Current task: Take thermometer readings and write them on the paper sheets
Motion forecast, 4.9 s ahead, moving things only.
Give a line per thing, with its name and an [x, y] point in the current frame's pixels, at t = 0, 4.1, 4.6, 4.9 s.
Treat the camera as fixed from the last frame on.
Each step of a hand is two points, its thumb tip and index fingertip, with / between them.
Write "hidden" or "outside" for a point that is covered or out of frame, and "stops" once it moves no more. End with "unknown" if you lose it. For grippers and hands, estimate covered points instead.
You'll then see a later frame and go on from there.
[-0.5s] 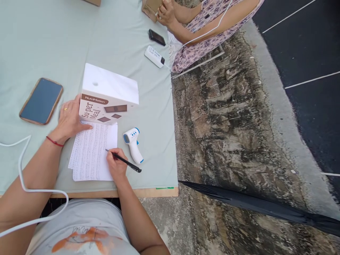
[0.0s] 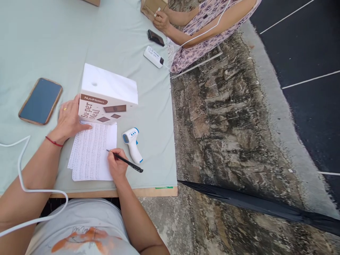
black pen: [126, 161] [106, 153] stops
white and blue infrared thermometer: [133, 145] [131, 140] stops
right hand: [110, 152]/[109, 154] [121, 144]/[120, 147] [124, 146]/[129, 140] [119, 146]/[116, 139]

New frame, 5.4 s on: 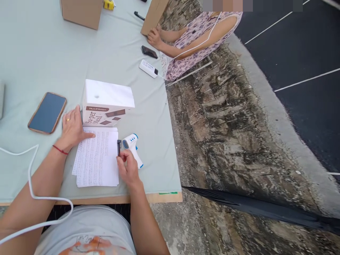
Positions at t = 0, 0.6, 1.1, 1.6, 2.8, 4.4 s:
black pen: [119, 148] [128, 168] [124, 167] [124, 168] [126, 168] [112, 179]
left hand: [94, 136]/[79, 105] [94, 136]/[81, 105] [94, 136]/[82, 106] [94, 136]/[82, 106] [93, 136]/[82, 106] [94, 121]/[80, 100]
right hand: [116, 157]/[115, 157] [110, 159]/[109, 159] [108, 159]/[106, 160] [108, 159]/[106, 161] [110, 159]/[108, 160] [126, 154]/[127, 145]

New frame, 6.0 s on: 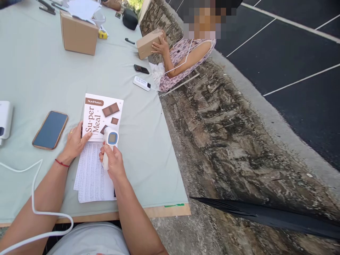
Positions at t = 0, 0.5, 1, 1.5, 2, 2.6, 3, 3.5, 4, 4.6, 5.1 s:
black pen: [115, 193] [115, 193] [115, 193] [115, 193] [115, 193] [117, 180] [135, 184] [132, 178] [128, 179] stops
white and blue infrared thermometer: [109, 145] [109, 146] [112, 147] [128, 159] [132, 157] [135, 163] stops
white Super Meal box: hidden hidden [102, 118] [102, 117] [107, 119] [110, 121] stops
right hand: [103, 143]/[103, 148] [103, 143]/[103, 148] [106, 145]/[106, 149] [120, 162]/[119, 167] [128, 162]/[134, 157] [120, 169]/[116, 163] [120, 176]/[118, 172] [113, 173]/[115, 175] [111, 172]/[112, 175] stops

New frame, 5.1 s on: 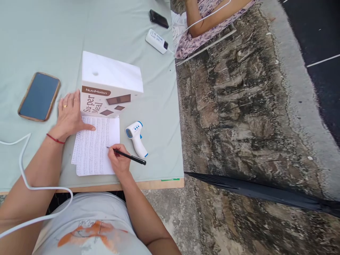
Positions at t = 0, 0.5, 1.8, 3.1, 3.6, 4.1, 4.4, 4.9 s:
black pen: [127, 156] [131, 157] [129, 155] [130, 155] [133, 160] [122, 157] [116, 155] [116, 155]
white and blue infrared thermometer: [137, 139] [137, 139] [137, 139] [137, 139] [137, 139] [137, 139] [134, 134] [125, 125]
white Super Meal box: [110, 85] [110, 85] [110, 85] [110, 85] [109, 84] [109, 82] [104, 83] [101, 83]
left hand: [96, 130]/[80, 90] [96, 130]/[80, 90] [96, 130]/[81, 89] [97, 130]/[82, 90] [96, 117]/[85, 91] [93, 108]/[81, 86] [91, 104]/[85, 91] [88, 102]/[86, 95]
right hand: [110, 148]/[109, 150] [112, 148]/[111, 150] [112, 146]/[112, 150] [113, 146]/[112, 150] [116, 146]/[115, 146] unknown

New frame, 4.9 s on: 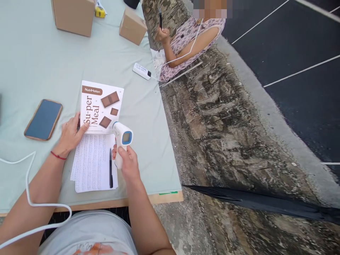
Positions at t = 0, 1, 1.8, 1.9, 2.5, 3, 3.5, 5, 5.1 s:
black pen: [111, 169] [111, 169] [111, 169] [111, 169] [111, 169] [114, 168] [132, 171] [125, 173] [125, 173]
white and blue infrared thermometer: [121, 142] [108, 138] [127, 153] [131, 155] [127, 148] [130, 152] stops
white Super Meal box: [100, 108] [102, 108] [101, 107] [102, 106] [104, 108] [109, 111] stops
left hand: [89, 122]/[87, 116] [89, 122]/[89, 117] [89, 121]/[87, 114] [88, 121]/[87, 114] [91, 126]/[83, 107] [95, 143]/[84, 113] [95, 146]/[84, 114] stops
right hand: [116, 146]/[115, 148] [100, 139]/[101, 138] [114, 157]/[117, 157] [116, 159]/[118, 159] [123, 155]/[129, 148] [111, 160]/[111, 154] [117, 165]/[112, 161] [109, 166]/[109, 169] [109, 166]/[110, 168]

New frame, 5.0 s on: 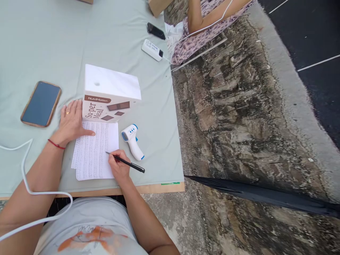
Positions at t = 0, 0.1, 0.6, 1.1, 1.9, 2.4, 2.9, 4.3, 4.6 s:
black pen: [126, 162] [126, 162] [128, 163] [128, 162] [129, 161] [128, 161] [117, 163] [114, 172] [114, 172]
white and blue infrared thermometer: [132, 141] [132, 141] [132, 141] [132, 141] [132, 141] [132, 141] [132, 141] [109, 124] [109, 125]
white Super Meal box: [111, 94] [111, 94] [111, 94] [111, 94] [111, 94] [111, 94] [110, 93] [104, 88] [104, 88]
left hand: [96, 134]/[84, 98] [96, 134]/[84, 99] [97, 134]/[84, 99] [96, 134]/[84, 99] [97, 134]/[84, 98] [97, 133]/[85, 98] [95, 119]/[86, 94] [90, 108]/[89, 96] [90, 109]/[88, 97]
right hand: [110, 155]/[110, 158] [110, 155]/[110, 157] [111, 155]/[111, 158] [112, 154]/[112, 157] [112, 154]/[112, 157] [112, 153]/[112, 156] [120, 153]/[112, 146] [103, 126]/[103, 130] [103, 126]/[102, 127]

